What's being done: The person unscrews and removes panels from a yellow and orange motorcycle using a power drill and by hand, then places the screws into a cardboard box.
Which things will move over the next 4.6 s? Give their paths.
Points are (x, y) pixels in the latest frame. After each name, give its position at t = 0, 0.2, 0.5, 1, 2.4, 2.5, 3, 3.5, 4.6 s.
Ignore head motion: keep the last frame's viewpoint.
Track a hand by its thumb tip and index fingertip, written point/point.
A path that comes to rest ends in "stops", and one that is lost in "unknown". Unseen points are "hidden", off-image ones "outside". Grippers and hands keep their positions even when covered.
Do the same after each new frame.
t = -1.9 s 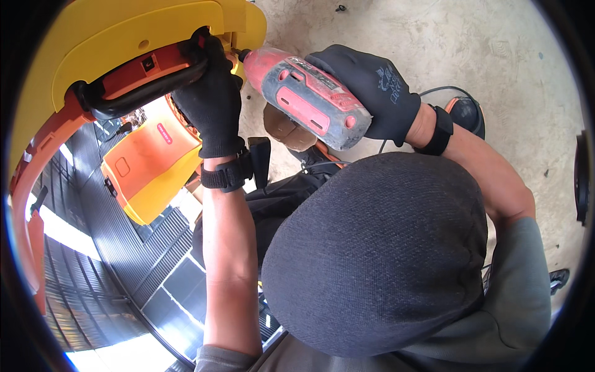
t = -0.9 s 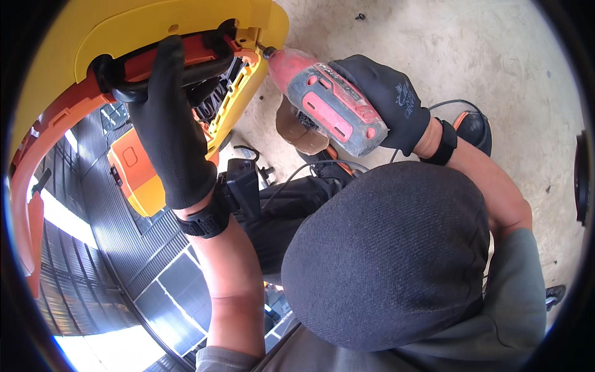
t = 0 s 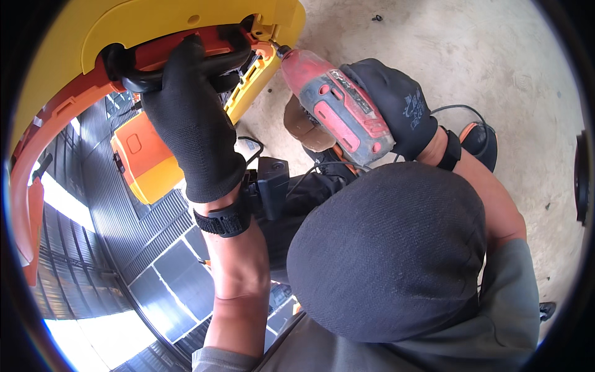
red cordless drill: (337, 104) (337, 105) (347, 95) (363, 80) (423, 86) (422, 84) (405, 80) (414, 90) (387, 101)
metal driver bit: (274, 45) (273, 45) (277, 44) (282, 46) (383, 73) (384, 70) (394, 41) (405, 43) (383, 57)
left hand: (189, 62)/(184, 38) (192, 56)/(191, 41) (195, 57)/(194, 38) (201, 47)/(177, 45) (283, 68)/(272, 41) (283, 67)/(270, 37) (289, 54)/(259, 22) (291, 55)/(268, 30) (294, 51)/(262, 27)
right hand: (345, 111)/(346, 72) (351, 100)/(348, 67) (348, 123)/(345, 72) (362, 109)/(350, 72) (429, 111)/(428, 96) (429, 109)/(429, 94) (422, 98)/(420, 80) (432, 101)/(427, 87) (335, 4)/outside

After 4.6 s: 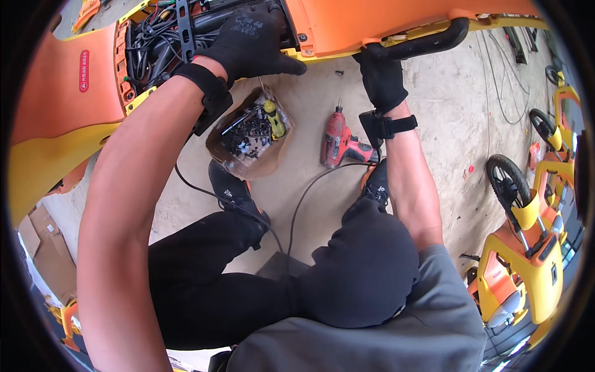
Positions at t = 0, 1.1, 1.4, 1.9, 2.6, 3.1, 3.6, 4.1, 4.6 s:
left hand: (297, 64)/(277, 23) (296, 64)/(286, 18) (295, 63)/(280, 21) (299, 62)/(288, 30) (304, 63)/(292, 40) (299, 58)/(286, 36) (294, 56)/(282, 34) (294, 55)/(280, 32) (304, 54)/(288, 24)
right hand: (354, 53)/(356, 39) (347, 56)/(346, 41) (353, 57)/(352, 38) (348, 151)/(351, 130) (276, 157)/(274, 156) (273, 146)/(267, 144) (263, 148)/(261, 143) (257, 152)/(252, 145) (252, 154)/(247, 145)

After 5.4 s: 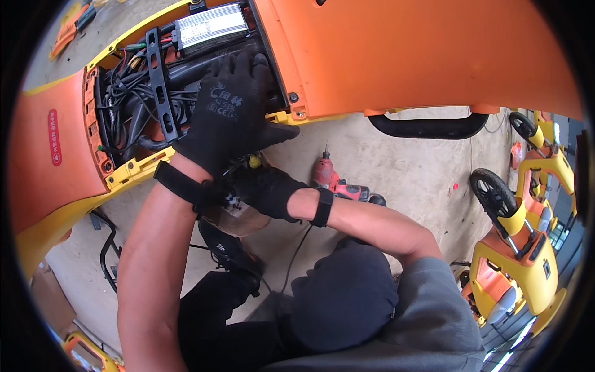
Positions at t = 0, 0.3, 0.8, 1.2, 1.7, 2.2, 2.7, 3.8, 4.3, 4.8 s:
small dark screw: hidden hidden (292, 97) hidden hidden hidden hidden hidden (304, 105) (301, 108)
left hand: (279, 123)/(261, 71) (285, 119)/(268, 67) (299, 119)/(275, 73) (298, 110)/(279, 85) (301, 113)/(284, 88) (302, 109)/(282, 86) (302, 108)/(285, 85) (304, 106)/(288, 83) (301, 108)/(285, 83) (292, 109)/(272, 79)
right hand: (242, 195)/(237, 191) (297, 174)/(291, 161) (321, 107)/(312, 102) (319, 106)/(316, 103) (323, 104)/(318, 101) (325, 101)/(310, 92) (323, 100)/(326, 94) (326, 102)/(328, 100) (325, 114)/(320, 108) (354, 200)/(357, 170)

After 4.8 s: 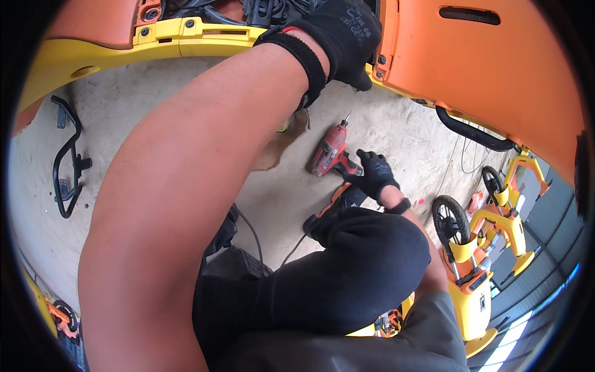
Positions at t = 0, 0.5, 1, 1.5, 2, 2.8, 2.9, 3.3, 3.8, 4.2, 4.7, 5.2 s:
red cordless drill: (331, 151) (343, 158) (472, 136) (457, 123) (453, 119) (453, 97) (452, 97) (452, 99) (450, 97) (451, 93) stops
metal driver bit: (348, 116) (348, 117) (398, 75) (387, 81) (386, 81) (382, 75) stops
right hand: (345, 177)/(355, 152) (346, 180)/(352, 150) (440, 173)/(434, 138) (436, 153)/(432, 129) (430, 151)/(427, 130) (439, 130)/(427, 115) (439, 130)/(427, 116) (442, 131)/(430, 120) (438, 123)/(435, 130) (439, 123)/(428, 118) (439, 121)/(430, 119) (439, 119)/(438, 124)

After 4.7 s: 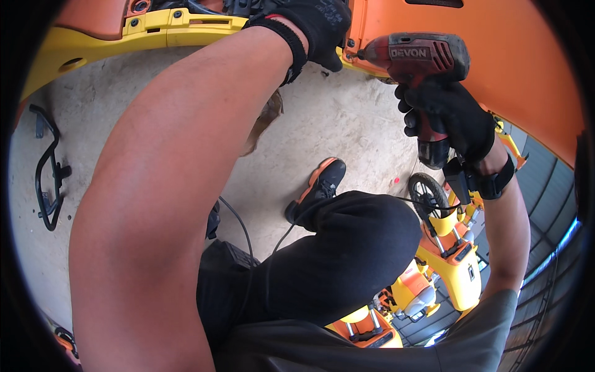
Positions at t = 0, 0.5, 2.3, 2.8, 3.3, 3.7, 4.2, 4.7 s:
red cordless drill: (418, 60) (417, 59) (399, 212) (320, 160) (268, 153) (227, 161) (229, 171) (126, 177)
metal driver bit: (354, 55) (353, 54) (334, 111) (297, 53) (290, 68) (279, 85) (269, 127) hidden
left hand: (333, 56)/(329, 25) (332, 58)/(326, 25) (334, 136)/(333, 117) (298, 62)/(339, 79) (282, 79)/(309, 93) (262, 106)/(272, 116) (246, 152)/(241, 164) (110, 110)/(134, 138)
right hand: (410, 93)/(402, 94) (411, 92)/(410, 97) (362, 258)/(354, 187) (268, 176)/(290, 152) (251, 156)/(267, 141) (229, 152)/(244, 123) (293, 108)/(284, 113) (255, 124)/(255, 122)

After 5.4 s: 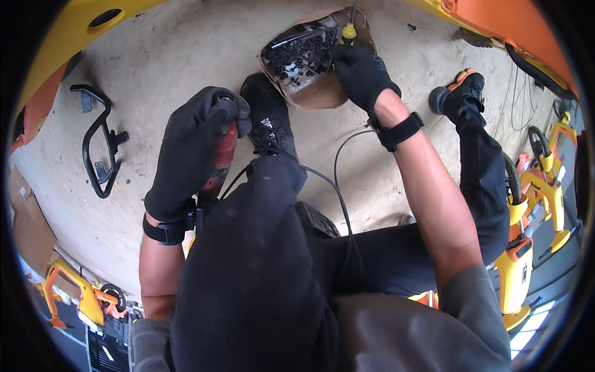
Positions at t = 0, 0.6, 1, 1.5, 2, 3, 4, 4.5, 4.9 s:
red cordless drill: (221, 153) (237, 143) (238, 142) (244, 117) (248, 114) (247, 116) (230, 117) (230, 77) (233, 36)
cardboard box of screws: (314, 60) (315, 54) (315, 57) (318, 55) (306, 62) (309, 49) (326, 34) stops
metal driver bit: hidden hidden hidden hidden hidden hidden hidden (323, 56) (356, 50)
left hand: (230, 103)/(242, 114) (243, 110)/(248, 121) (243, 115)/(246, 122) (246, 118)/(248, 123) (249, 118)/(252, 119) (253, 118)/(254, 119) (242, 121)/(246, 124) (253, 85)/(256, 96) (314, 94)/(313, 74)
right hand: (333, 61)/(329, 57) (314, 100)/(311, 95) (335, 95)/(332, 94) (328, 99)/(322, 92) (358, 64)/(350, 58) (303, 88)/(296, 63) (307, 44)/(313, 29) (343, 49)/(332, 40) (394, 55)/(369, 29)

